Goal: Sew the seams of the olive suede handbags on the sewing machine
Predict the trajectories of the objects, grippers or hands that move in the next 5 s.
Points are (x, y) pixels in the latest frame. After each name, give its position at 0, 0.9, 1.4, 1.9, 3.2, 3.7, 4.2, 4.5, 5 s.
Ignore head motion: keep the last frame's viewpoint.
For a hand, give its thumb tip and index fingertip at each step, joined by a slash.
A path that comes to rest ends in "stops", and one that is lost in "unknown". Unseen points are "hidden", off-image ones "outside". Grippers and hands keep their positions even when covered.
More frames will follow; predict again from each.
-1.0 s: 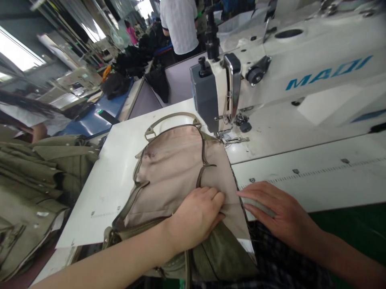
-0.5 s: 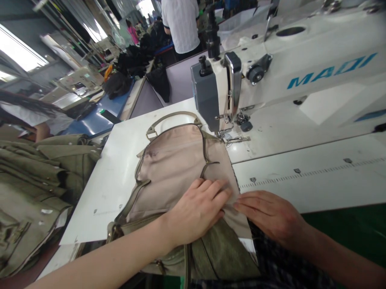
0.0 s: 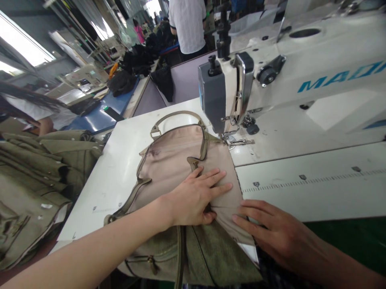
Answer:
olive suede handbag with beige lining: (184, 202) (184, 171) (183, 152) (178, 145) (172, 166) (174, 180) (176, 183) (180, 186) (180, 176)
left hand: (212, 216)/(231, 186) (228, 193)/(231, 175) (217, 161)/(223, 151) (191, 137)/(193, 140) unknown
right hand: (255, 231)/(234, 222) (246, 186)/(230, 185) (235, 158)/(225, 160) (231, 155)/(226, 157) (212, 190)/(206, 183) (231, 211)/(224, 218) (235, 208)/(222, 210) (248, 204)/(231, 207) (244, 194)/(229, 193)

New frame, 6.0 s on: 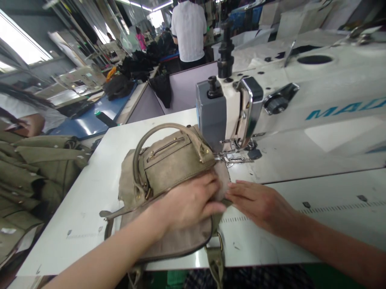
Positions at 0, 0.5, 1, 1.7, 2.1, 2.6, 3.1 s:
olive suede handbag with beige lining: (170, 186) (171, 193) (170, 183) (174, 176) (174, 164) (173, 150) (163, 160)
left hand: (222, 209)/(223, 187) (191, 243)/(213, 206) (201, 229)/(220, 208) (214, 214)/(226, 205) (212, 189)/(222, 181) (207, 166)/(217, 159) (160, 186)/(173, 165)
right hand: (237, 202)/(225, 200) (230, 208)/(226, 213) (237, 224)/(225, 220) (242, 212)/(226, 208) (238, 186)/(222, 183) (237, 182)/(223, 174) (237, 197)/(222, 185)

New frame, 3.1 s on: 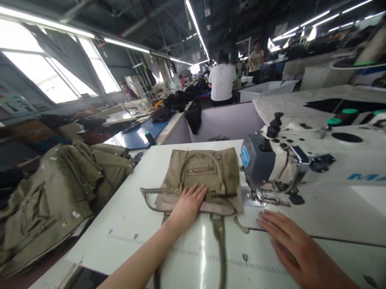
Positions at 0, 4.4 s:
olive suede handbag with beige lining: (199, 183) (139, 244)
left hand: (194, 207)/(207, 190) (41, 271)/(34, 279)
right hand: (276, 241)/(258, 222) (198, 274)/(182, 249)

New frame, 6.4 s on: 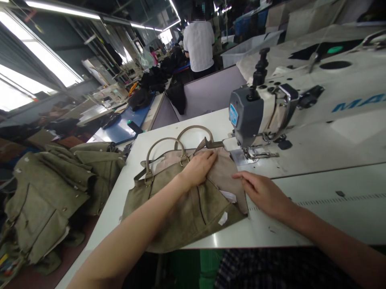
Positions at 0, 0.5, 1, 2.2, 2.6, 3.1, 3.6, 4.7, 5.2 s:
olive suede handbag with beige lining: (187, 197) (190, 197) (189, 200) (187, 199) (183, 200) (188, 212) (198, 198) (205, 199) (205, 192)
left hand: (208, 169)/(220, 155) (205, 168)/(222, 158) (225, 173)/(227, 158) (230, 154)/(218, 148) (225, 153)/(216, 150) (230, 161)/(221, 157) (237, 149)/(234, 145) (235, 149)/(236, 147) (224, 168)/(235, 169)
right hand: (243, 181)/(233, 178) (244, 193)/(234, 192) (236, 201)/(219, 192) (239, 216)/(229, 209) (239, 210)/(226, 206) (255, 223)/(236, 219) (266, 205)/(248, 202) (277, 208)/(251, 202) (274, 207)/(249, 202)

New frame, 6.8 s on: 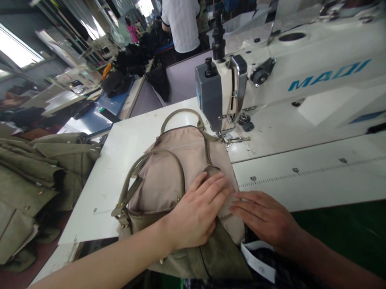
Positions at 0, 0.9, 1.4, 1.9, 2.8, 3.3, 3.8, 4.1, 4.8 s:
olive suede handbag with beige lining: (181, 205) (183, 203) (184, 199) (183, 183) (178, 151) (180, 180) (175, 182) (178, 189) (177, 184)
left hand: (212, 217)/(232, 192) (227, 197)/(227, 181) (227, 192)/(235, 177) (225, 179)/(228, 171) (187, 139)/(191, 144) (210, 179)/(206, 172) (206, 162)/(201, 167) (240, 177)/(241, 173) (205, 168)/(217, 150)
right hand: (245, 218)/(232, 213) (250, 221)/(232, 215) (257, 217)/(236, 213) (249, 195)/(230, 189) (231, 156)/(218, 153) (237, 169)/(224, 164) (230, 187)/(223, 187) (240, 189)/(223, 191) (231, 186)/(226, 192)

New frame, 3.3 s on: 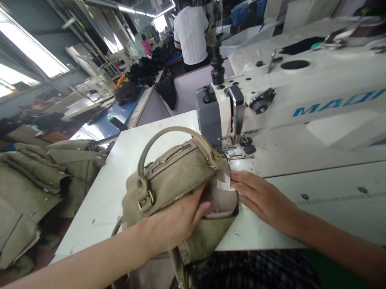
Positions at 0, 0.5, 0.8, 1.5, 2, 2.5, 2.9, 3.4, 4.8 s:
olive suede handbag with beige lining: (178, 201) (173, 201) (175, 211) (175, 202) stops
left hand: (208, 203)/(206, 192) (205, 183)/(201, 186) (240, 205)/(243, 198) (205, 186)/(219, 167) (206, 184)/(218, 170) (205, 184)/(220, 165) (201, 186)/(220, 168) (209, 186)/(232, 179) (206, 188)/(225, 176)
right hand: (238, 192)/(225, 184) (230, 211)/(223, 209) (241, 216)/(223, 216) (232, 211)/(226, 216) (237, 195)/(234, 199) (236, 193)/(230, 183) (234, 203)/(233, 187) (237, 205)/(233, 192) (240, 223)/(225, 214)

